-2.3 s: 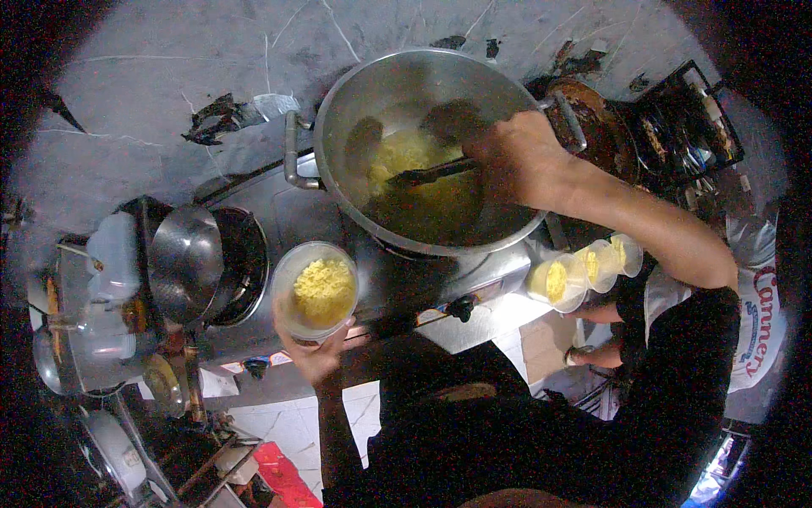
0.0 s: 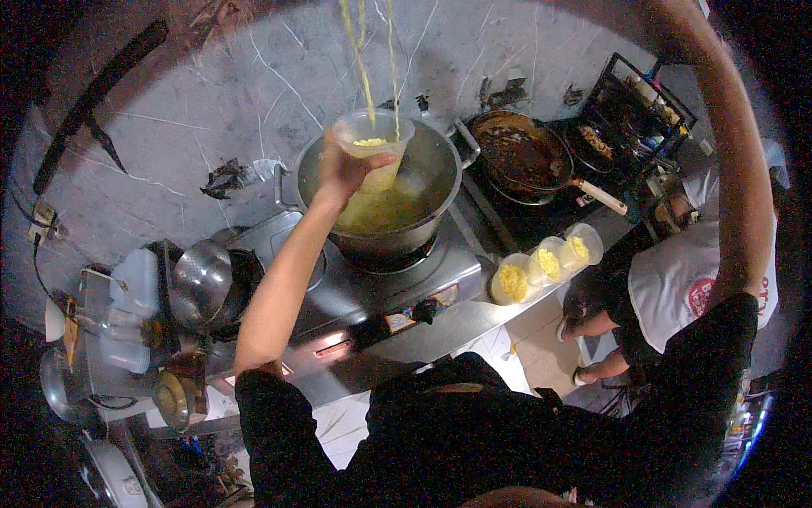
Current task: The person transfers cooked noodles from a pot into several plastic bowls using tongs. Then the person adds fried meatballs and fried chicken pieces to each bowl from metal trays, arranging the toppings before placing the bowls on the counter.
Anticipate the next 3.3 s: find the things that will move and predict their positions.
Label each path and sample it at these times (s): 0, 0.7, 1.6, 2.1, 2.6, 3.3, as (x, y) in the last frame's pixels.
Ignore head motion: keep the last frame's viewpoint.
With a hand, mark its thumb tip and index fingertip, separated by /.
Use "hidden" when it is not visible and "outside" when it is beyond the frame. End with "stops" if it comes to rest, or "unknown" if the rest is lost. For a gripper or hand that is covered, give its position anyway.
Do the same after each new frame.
clear plastic bowl of noodles: (373, 149) (362, 133) (289, 123) (243, 272) (282, 303) (287, 297)
metal tongs: hidden (418, 63) (507, 20) (399, 184) (400, 170) (403, 207)
left hand: (391, 154)/(358, 121) (382, 163)/(329, 117) (303, 131)/(264, 106) (261, 299)/(205, 270) (307, 320)/(250, 306) (314, 319)/(254, 297)
right hand: outside (492, 35)/(491, 18) (513, 21)/(528, 34) (422, 176)/(426, 164) (420, 173)/(410, 156) (434, 189)/(436, 182)

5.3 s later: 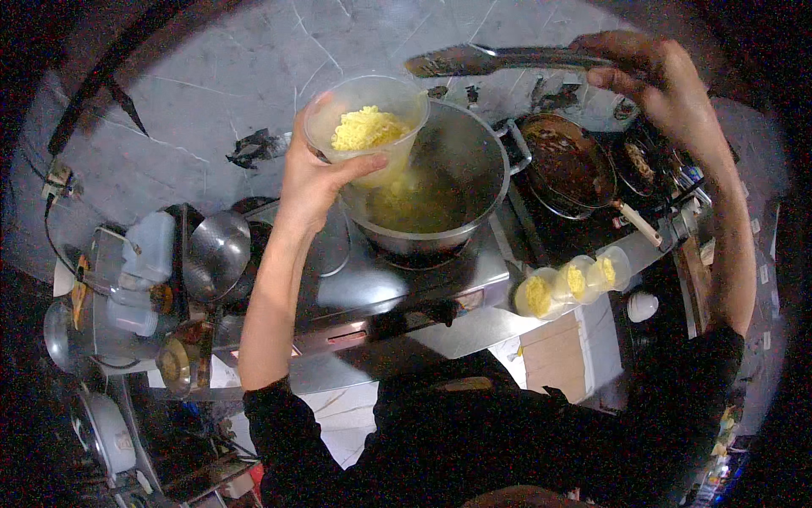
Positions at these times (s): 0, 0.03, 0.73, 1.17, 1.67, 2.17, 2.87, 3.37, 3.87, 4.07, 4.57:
clear plastic bowl of noodles: (368, 128) (366, 128) (243, 169) (306, 289) (309, 290) (309, 290) (302, 179) (384, 141) (394, 152) (385, 126) (208, 218)
metal tongs: (520, 58) (511, 53) (468, 147) (432, 178) (411, 185) (436, 145) (469, 117) (506, 88) (477, 85) (465, 39) (431, 150)
left hand: (384, 162)/(334, 97) (384, 162)/(331, 97) (252, 210)/(200, 153) (329, 314)/(275, 283) (292, 313)/(263, 298) (284, 307)/(278, 305) (221, 176)/(240, 186) (339, 113)/(338, 140) (346, 122)/(348, 144) (331, 101)/(335, 116) (153, 232)/(153, 215)
right hand: (591, 84)/(577, 49) (591, 75)/(577, 40) (505, 143)/(515, 125) (465, 172)/(463, 162) (450, 175)/(455, 171) (487, 146)/(484, 134) outside (577, 98)/(562, 67) (541, 95)/(523, 66) (564, 67)/(552, 50) (461, 145)/(468, 130)

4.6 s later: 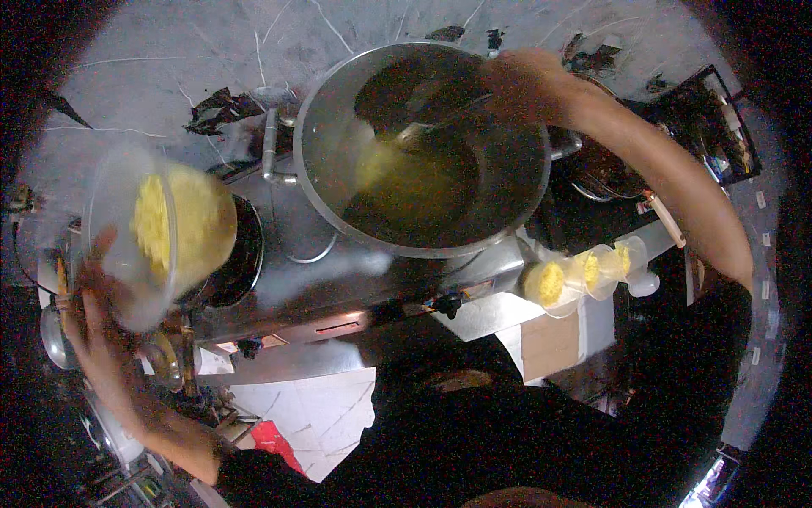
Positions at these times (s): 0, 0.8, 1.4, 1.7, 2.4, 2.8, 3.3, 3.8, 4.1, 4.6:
clear plastic bowl of noodles: (159, 232) (238, 323) (283, 319) (365, 304) (445, 304) (528, 339) (589, 382) (622, 397) (610, 454) (588, 499)
metal tongs: (447, 116) (436, 166) (481, 132) (532, 109) (750, 336) (598, 378) (648, 426) (632, 444) (598, 499) outside
left hand: (97, 275)/(96, 244) (195, 356)/(201, 335) (233, 347)/(238, 329) (312, 319)/(324, 305) (407, 297)/(413, 289) (501, 329)/(507, 312) (589, 361)/(583, 362) (629, 383)/(629, 380) (621, 442)/(618, 440) (602, 487)/(598, 478)
right hand: (488, 114)/(498, 95) (489, 160)/(449, 122) (553, 129)/(545, 111) (624, 122)/(603, 90) (673, 383)/(679, 354) (623, 409)/(630, 392) (633, 458)/(647, 444) (610, 472)/(606, 463) (582, 487)/(579, 486) outside

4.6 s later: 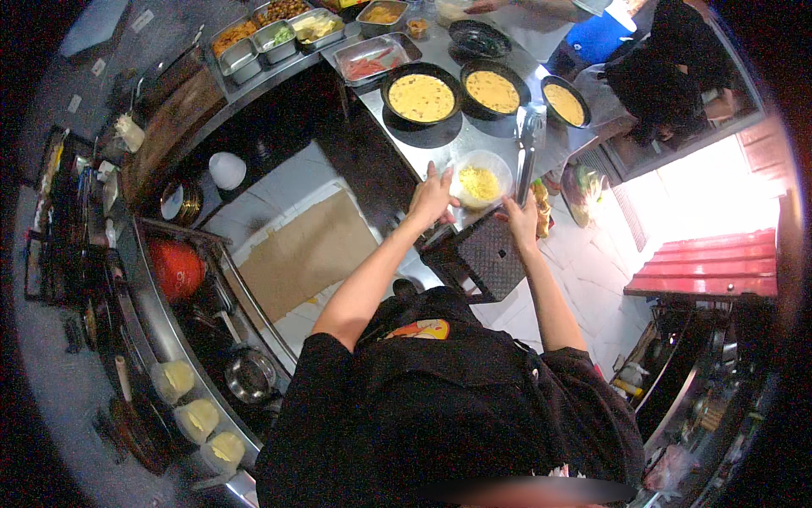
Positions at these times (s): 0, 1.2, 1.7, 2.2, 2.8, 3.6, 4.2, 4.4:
clear plastic bowl of noodles: (480, 179) (353, 223) (212, 181) (167, 131) (172, 121) (212, 40) (239, 26) (236, 26)
metal tongs: (527, 152) (363, 151) (220, 116) (208, 106) (217, 85) (284, 2) outside outside
left hand: (446, 174)/(438, 174) (261, 296)/(242, 280) (196, 190)/(201, 185) (152, 139)/(157, 140) (156, 125)/(161, 131) (195, 46)/(202, 50) (225, 28)/(229, 37) (223, 30)/(226, 39)
right hand: (505, 197)/(513, 188) (380, 210)/(387, 194) (230, 150)/(244, 137) (220, 117)/(226, 98) (217, 91)/(226, 78) outside outside outside

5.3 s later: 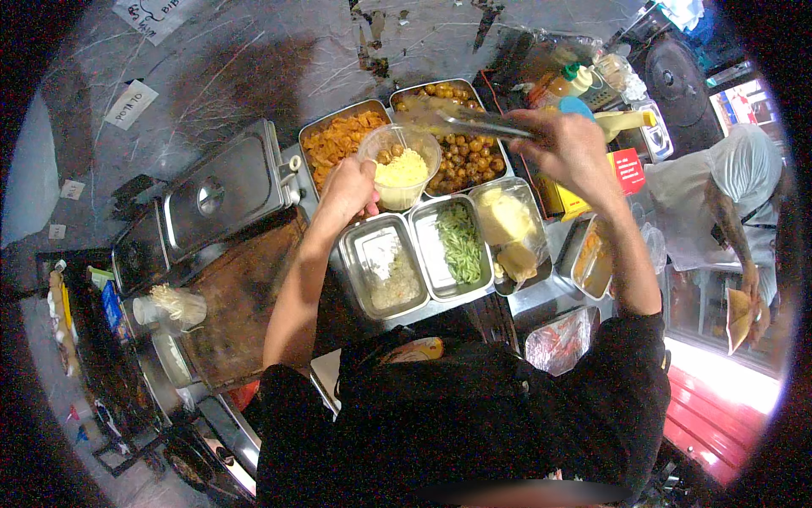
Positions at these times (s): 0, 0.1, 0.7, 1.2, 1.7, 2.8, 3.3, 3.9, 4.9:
clear plastic bowl of noodles: (398, 165) (398, 166) (392, 171) (394, 167) (404, 167) (382, 174) (378, 179) (309, 257) (302, 265)
metal tongs: (472, 121) (489, 111) (507, 111) (516, 112) (466, 132) (503, 107) (441, 146) (439, 152) (370, 134)
left hand: (369, 159)/(371, 180) (367, 161)/(370, 185) (363, 169)/(365, 189) (363, 168)/(366, 186) (373, 165)/(376, 193) (350, 178)/(354, 178) (345, 184)/(352, 185) (273, 271)/(281, 258) (274, 284)/(281, 284)
right hand: (525, 144)/(519, 116) (540, 137)/(534, 111) (543, 119)/(546, 114) (550, 122)/(549, 110) (528, 144)/(508, 113) (548, 123)/(548, 106) (501, 156)/(484, 126) (487, 160)/(498, 149) (404, 135)/(418, 124)

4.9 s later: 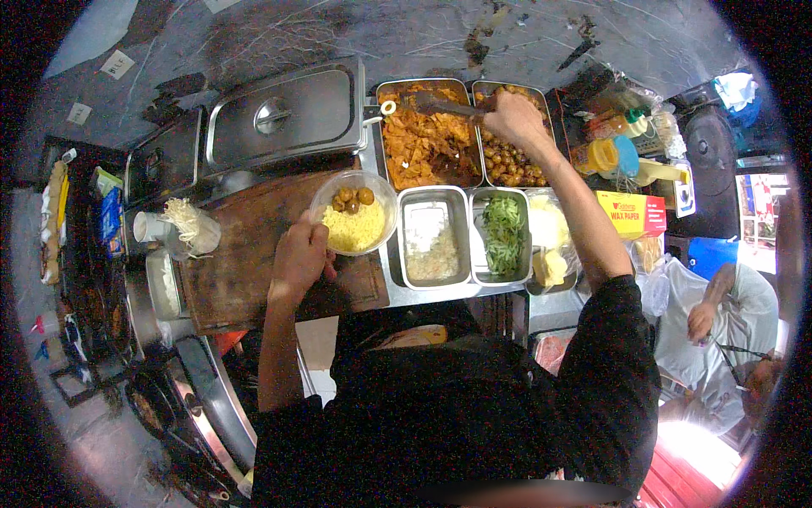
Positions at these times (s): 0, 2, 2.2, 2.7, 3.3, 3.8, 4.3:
metal tongs: (452, 109) (507, 133) (465, 122) (464, 120) (485, 158) (418, 196) (386, 211)
portion of orange fried pieces: hidden (365, 223) (363, 223) (361, 218) (367, 214) (359, 227) (353, 241)
left hand: (319, 225)/(323, 228) (323, 227)/(322, 216) (318, 225)/(323, 218) (317, 222)/(323, 221) (324, 213)/(328, 212) (320, 224)/(323, 220) (315, 230)/(319, 221)
right hand: (485, 120)/(497, 115) (558, 157)/(558, 134) (502, 143)/(515, 131) (506, 137)/(509, 125) (542, 173)/(529, 145) (492, 191)/(468, 165) (457, 203)/(459, 189)

